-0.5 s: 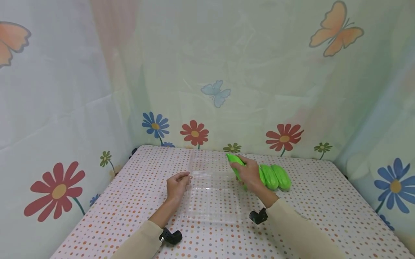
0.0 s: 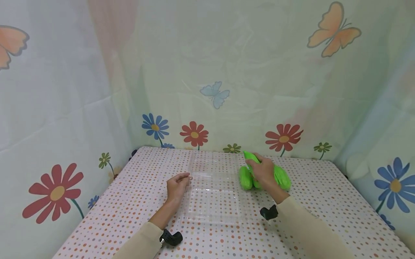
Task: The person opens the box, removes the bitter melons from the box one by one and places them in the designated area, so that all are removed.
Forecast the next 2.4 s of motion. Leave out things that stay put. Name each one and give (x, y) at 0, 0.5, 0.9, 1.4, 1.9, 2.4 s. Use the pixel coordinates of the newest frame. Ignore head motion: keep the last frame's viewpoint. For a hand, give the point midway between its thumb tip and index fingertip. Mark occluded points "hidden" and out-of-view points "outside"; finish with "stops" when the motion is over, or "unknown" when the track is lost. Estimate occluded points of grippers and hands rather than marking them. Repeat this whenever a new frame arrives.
green toy bitter melon: (254, 163) (273, 160) (281, 161) (294, 163) (296, 166) (293, 170)
right hand: (259, 156) (281, 154) (289, 155) (303, 158) (308, 162) (302, 165)

